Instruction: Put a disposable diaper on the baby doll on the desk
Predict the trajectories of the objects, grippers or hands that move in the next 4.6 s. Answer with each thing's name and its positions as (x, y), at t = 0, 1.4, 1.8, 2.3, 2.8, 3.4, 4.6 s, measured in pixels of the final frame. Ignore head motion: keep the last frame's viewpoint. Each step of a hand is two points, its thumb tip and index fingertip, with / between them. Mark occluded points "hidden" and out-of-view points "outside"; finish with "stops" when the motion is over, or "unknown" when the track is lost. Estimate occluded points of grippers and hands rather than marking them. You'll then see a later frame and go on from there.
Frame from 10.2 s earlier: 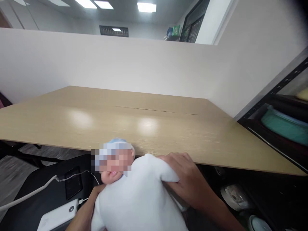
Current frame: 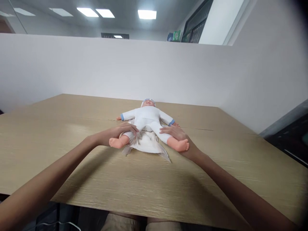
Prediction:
white disposable diaper: (147, 141) (149, 131) (148, 120) (147, 122) (146, 122) (147, 126) (147, 125)
left hand: (126, 142)/(138, 135) (140, 123)/(139, 124) (143, 108)/(139, 113) (143, 107)/(139, 115) (142, 108)/(139, 114) (161, 119)/(159, 117) (161, 123)/(160, 116)
right hand: (168, 136)/(160, 132) (160, 127)/(158, 129) (156, 112)/(155, 115) (156, 112)/(157, 117) (166, 126)/(166, 126) (166, 126)/(167, 127) (160, 116)/(164, 122)

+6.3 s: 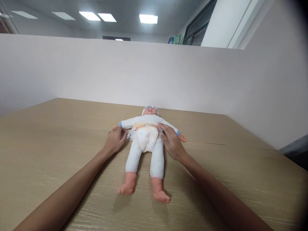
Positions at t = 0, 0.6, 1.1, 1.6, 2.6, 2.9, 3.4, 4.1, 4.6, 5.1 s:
left hand: (128, 133)/(125, 134) (125, 132)/(124, 130) (126, 131)/(124, 128) (129, 125)/(127, 122) (138, 118)/(140, 119) (139, 124)/(138, 123) (137, 124)/(135, 122) (145, 152)/(139, 148) (147, 149)/(141, 150) (147, 149)/(140, 150)
right hand: (160, 134)/(156, 124) (136, 125)/(129, 123) (139, 127)/(132, 132) (134, 133)/(136, 138) (139, 122)/(144, 127) (142, 122)/(145, 126) (146, 122)/(147, 119) (154, 154)/(155, 156) (152, 153)/(152, 153) (151, 155)/(153, 152)

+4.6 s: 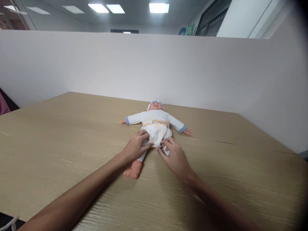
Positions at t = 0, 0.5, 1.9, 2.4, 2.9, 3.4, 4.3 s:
left hand: (154, 143)/(149, 144) (154, 143)/(148, 143) (154, 142)/(151, 137) (155, 143)/(152, 140) (152, 137)/(153, 137) (150, 134)/(149, 137) (131, 124)/(135, 133)
right hand: (159, 147)/(159, 147) (158, 149)/(160, 146) (159, 148)/(162, 144) (159, 144)/(159, 144) (162, 140)/(160, 136) (162, 142)/(163, 142) (183, 133)/(177, 132)

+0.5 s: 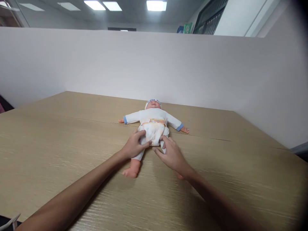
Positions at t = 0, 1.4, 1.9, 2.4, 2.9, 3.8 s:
left hand: (152, 141)/(146, 141) (152, 140)/(149, 135) (152, 141)/(150, 138) (150, 135)/(150, 136) (148, 133)/(147, 135) (128, 123)/(133, 131)
right hand: (156, 147)/(158, 144) (157, 146)/(159, 142) (156, 142)/(157, 142) (159, 138)/(158, 134) (160, 141)/(161, 140) (180, 131)/(175, 130)

